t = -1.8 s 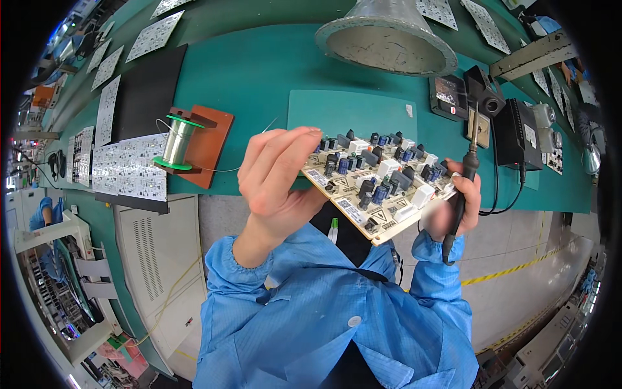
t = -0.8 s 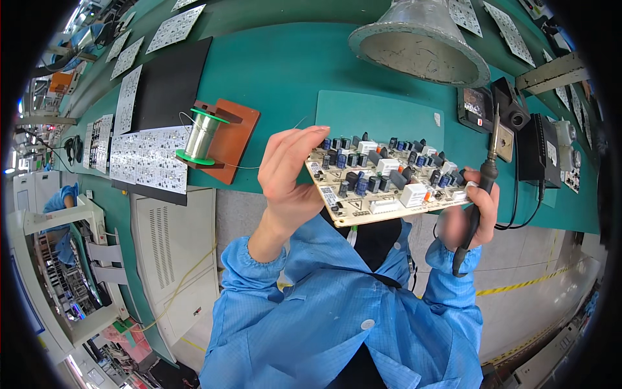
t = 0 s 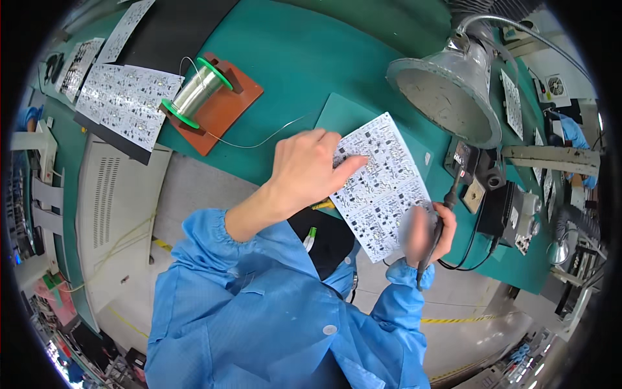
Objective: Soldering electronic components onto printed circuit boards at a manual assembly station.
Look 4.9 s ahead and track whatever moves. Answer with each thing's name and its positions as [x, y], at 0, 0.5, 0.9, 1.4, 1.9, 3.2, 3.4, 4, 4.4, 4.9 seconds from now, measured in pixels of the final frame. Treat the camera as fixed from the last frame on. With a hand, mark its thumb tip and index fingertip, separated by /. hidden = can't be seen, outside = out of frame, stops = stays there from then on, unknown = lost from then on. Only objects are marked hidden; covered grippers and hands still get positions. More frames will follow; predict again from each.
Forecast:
soldering iron: [448, 204] [439, 185] [432, 146] [429, 144] [430, 144] [440, 172] [443, 173] [433, 156] [433, 154] [443, 162]
solder wire: [262, 142] [329, 124] [287, 123] [287, 124] [292, 121] [259, 132] stops
left hand: [352, 159]/[333, 148] [316, 128]/[319, 124] [363, 124]/[358, 125] [363, 126]/[356, 128] [369, 124]/[359, 126] [376, 135]/[383, 131] [375, 132]/[385, 127] [377, 136]/[386, 130] stops
right hand: [419, 212]/[437, 206] [457, 210]/[448, 187] [444, 149]/[437, 140] [441, 147]/[433, 138] [444, 149]/[435, 140] [445, 207]/[446, 176] [446, 199]/[451, 179] [442, 168]/[438, 155] [441, 167]/[437, 154] [454, 176]/[449, 163]

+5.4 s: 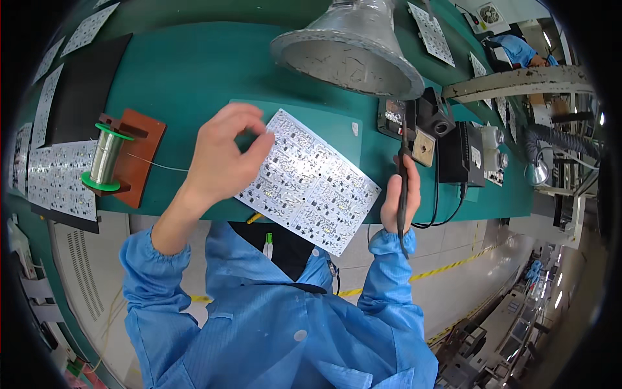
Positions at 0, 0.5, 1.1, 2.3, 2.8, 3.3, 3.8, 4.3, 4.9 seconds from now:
soldering iron: [403, 163] [396, 168] [392, 169] [394, 199] [431, 195] [410, 196] [407, 185] [416, 204] [381, 180]
white circuit board panel: [307, 181] [307, 181] [307, 181] [309, 183] [313, 205] [305, 208] [290, 194] [180, 175] outside
solder wire: [177, 169] [183, 162] [193, 147] [180, 170] [200, 160] [228, 148] [224, 141] [208, 153] [189, 168]
left hand: [266, 137]/[260, 126] [260, 144]/[259, 141] [269, 130]/[267, 131] [265, 164]/[248, 149] [217, 192]/[205, 164] [215, 197]/[205, 180] [211, 184]/[187, 160] [79, 226]/[56, 202] outside
right hand: [401, 180]/[410, 159] [392, 188]/[401, 164] [387, 189]/[396, 165] [366, 214]/[396, 197] [389, 205]/[434, 204] [366, 207]/[410, 201] [364, 200]/[407, 191] [372, 226]/[417, 211] [361, 199]/[381, 185]

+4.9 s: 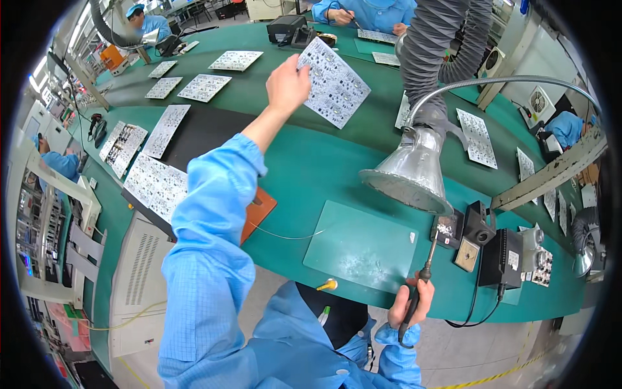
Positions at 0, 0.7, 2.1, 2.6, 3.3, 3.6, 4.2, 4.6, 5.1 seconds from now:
soldering iron: [424, 277] [428, 286] [421, 287] [417, 287] [420, 299] [450, 322] [440, 271] stops
white circuit board panel: [330, 83] [314, 90] [319, 94] [319, 94] [319, 94] [319, 94] hidden hidden hidden
solder wire: [287, 237] [287, 237] [287, 237] [287, 237] [287, 237] [287, 237] [287, 237] [317, 231] [271, 240]
white circuit board panel: [129, 151] [129, 151] [129, 154] [125, 141] [243, 217] [366, 279] [370, 256] stops
left hand: [307, 68]/[296, 59] [345, 107]/[331, 91] [121, 176]/[120, 186] [102, 157]/[102, 159] [147, 217]/[151, 218] [283, 259]/[288, 264] [312, 235]/[315, 228] [308, 236]/[313, 232] [309, 251]/[314, 245]
right hand: [406, 291]/[423, 280] [418, 287]/[433, 274] [410, 298]/[417, 284] [407, 298]/[415, 285] [398, 326]/[420, 306] [434, 339]/[455, 319] [419, 286]/[438, 270] stops

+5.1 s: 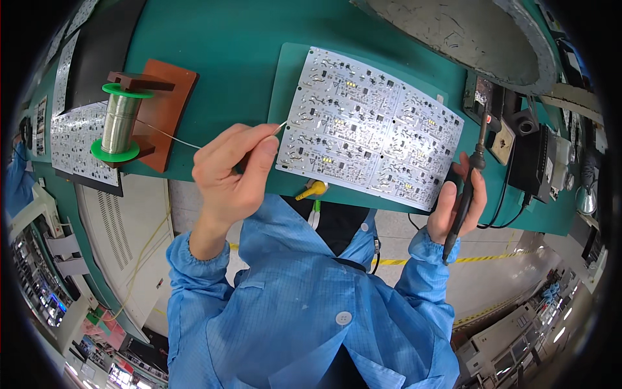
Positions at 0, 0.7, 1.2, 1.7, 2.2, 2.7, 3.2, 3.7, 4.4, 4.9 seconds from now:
soldering iron: [475, 165] [473, 166] [474, 168] [467, 220] [451, 223] [451, 222] [448, 221] [450, 221] [473, 209] [489, 145]
solder wire: [194, 147] [209, 146] [205, 142] [309, 163] [312, 154] [312, 152] [314, 150] [312, 155] [267, 162] [192, 175]
left hand: [269, 140]/[275, 128] [268, 145]/[270, 139] [264, 142]/[267, 136] [380, 199]/[394, 197] [381, 185]/[394, 184] [382, 183]/[393, 181] [383, 180]/[397, 175] [380, 185]/[395, 179] [330, 167]/[356, 144] [256, 115]/[266, 103]
right hand: [449, 185]/[476, 168] [454, 188]/[473, 167] [455, 191]/[476, 171] [467, 242]/[473, 223] [450, 240]/[454, 231] [449, 242]/[455, 229] [443, 238]/[450, 230] [445, 239]/[453, 229] [475, 230]/[478, 211] [474, 153]/[488, 138]

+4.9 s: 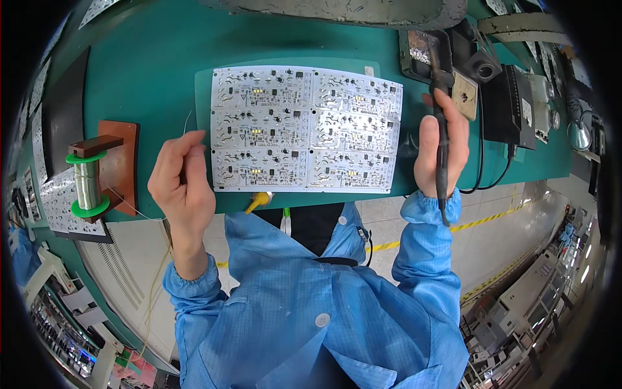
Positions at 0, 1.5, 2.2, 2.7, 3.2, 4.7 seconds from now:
soldering iron: [441, 102] [396, 178] [456, 136] [424, 129] [455, 208] [408, 153]
solder wire: [148, 217] hidden [134, 206] [162, 208] hidden [159, 183]
white circuit board panel: [308, 129] [308, 129] [308, 129] [306, 126] [208, 180] outside
right hand: [425, 116]/[439, 95] [393, 196]/[392, 184] [437, 159]/[449, 133] [398, 152]/[423, 126] [395, 262]/[461, 223] [388, 165]/[411, 136]

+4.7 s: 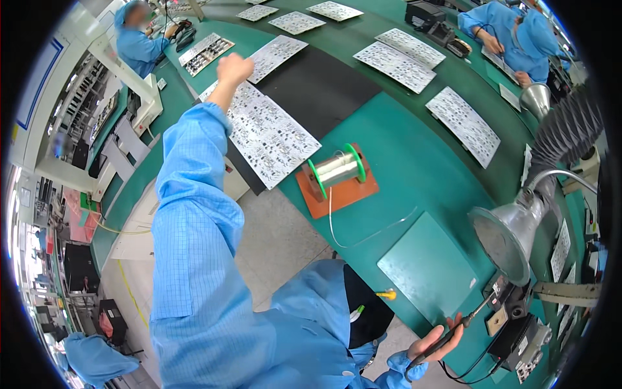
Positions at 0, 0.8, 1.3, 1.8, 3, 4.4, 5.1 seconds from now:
white circuit board panel: [210, 56] [210, 56] [210, 56] [210, 56] [217, 56] [200, 72] [259, 97]
left hand: [248, 59]/[239, 60] [218, 79]/[212, 87] [214, 79]/[206, 85] [217, 77]/[203, 83] [203, 73]/[202, 72] [176, 86]/[178, 89] [184, 98]/[197, 93]
right hand: [441, 330]/[463, 324] [442, 321]/[460, 319] [442, 324]/[460, 323] [442, 320]/[461, 319] [443, 328]/[461, 331] [439, 329]/[455, 321] [433, 338]/[451, 332]

